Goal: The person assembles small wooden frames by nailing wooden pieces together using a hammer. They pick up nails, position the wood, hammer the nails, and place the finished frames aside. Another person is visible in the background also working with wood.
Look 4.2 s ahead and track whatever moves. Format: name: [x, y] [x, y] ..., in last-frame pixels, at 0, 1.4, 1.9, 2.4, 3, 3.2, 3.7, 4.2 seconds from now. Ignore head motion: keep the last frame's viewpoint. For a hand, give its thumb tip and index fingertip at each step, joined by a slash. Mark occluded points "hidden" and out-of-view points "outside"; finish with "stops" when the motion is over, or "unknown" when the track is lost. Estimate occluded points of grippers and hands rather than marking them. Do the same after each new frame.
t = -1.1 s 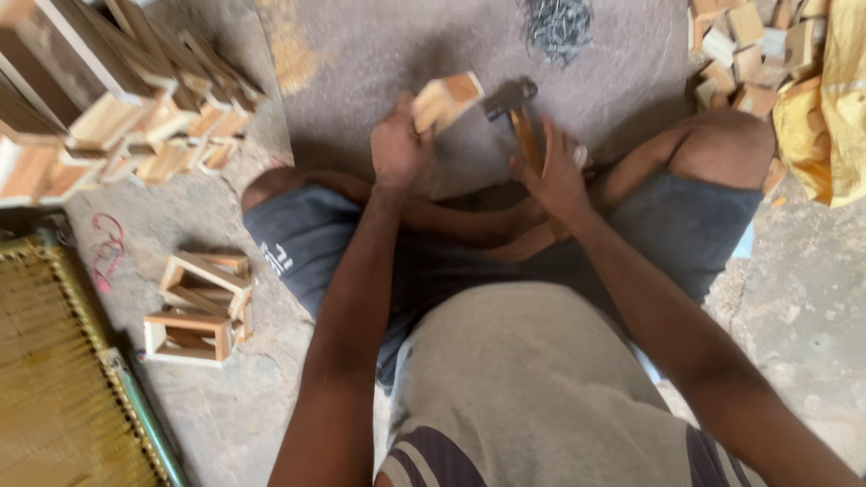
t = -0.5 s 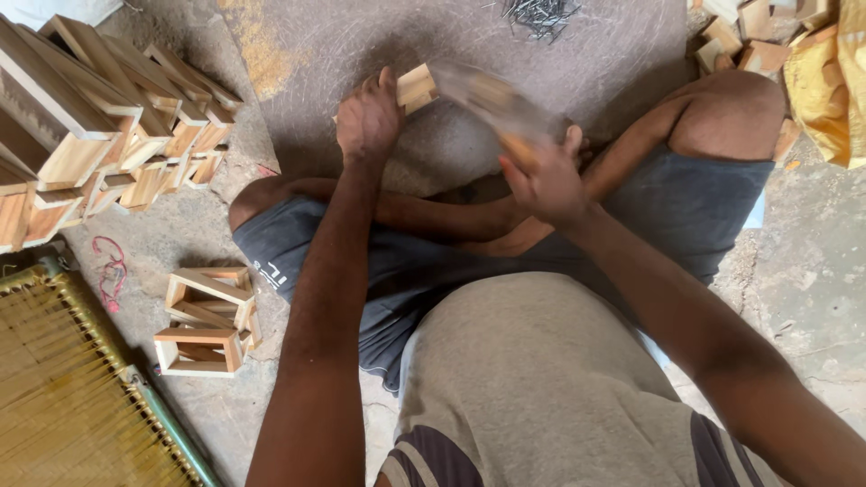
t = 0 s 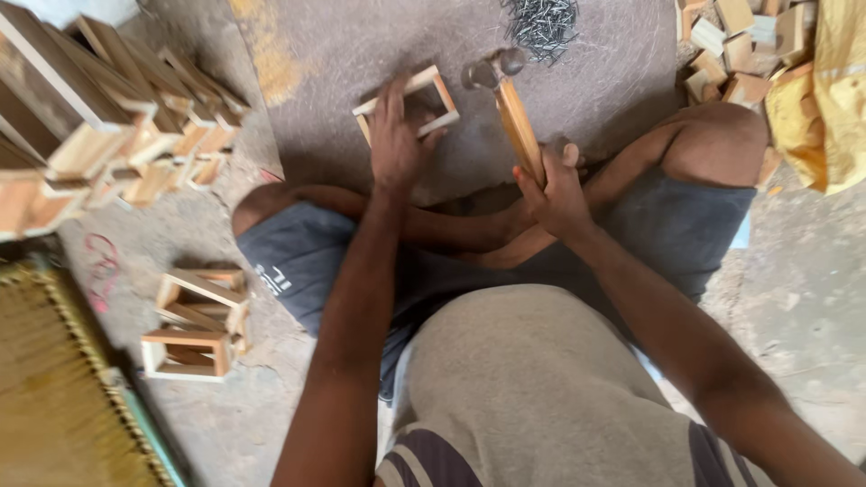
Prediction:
small rectangular wooden frame: [406, 108] [401, 104] [410, 111] [421, 125] [428, 106] [417, 111] [408, 111] [400, 109]
hammer with wooden handle: [516, 124] [508, 169] [525, 175] stops
left hand: [441, 134]/[423, 119] [441, 132]/[413, 89] [447, 122]/[416, 83] [390, 158]/[378, 141] [404, 140]/[378, 109] [398, 130]/[383, 112] [365, 123]/[342, 102] [366, 114]/[341, 95]
right hand: [518, 177]/[525, 165] [497, 182]/[522, 177] [508, 174]/[527, 165] outside [522, 147]/[518, 133] [530, 156]/[524, 139] [511, 132]/[514, 115] [508, 133]/[512, 124]

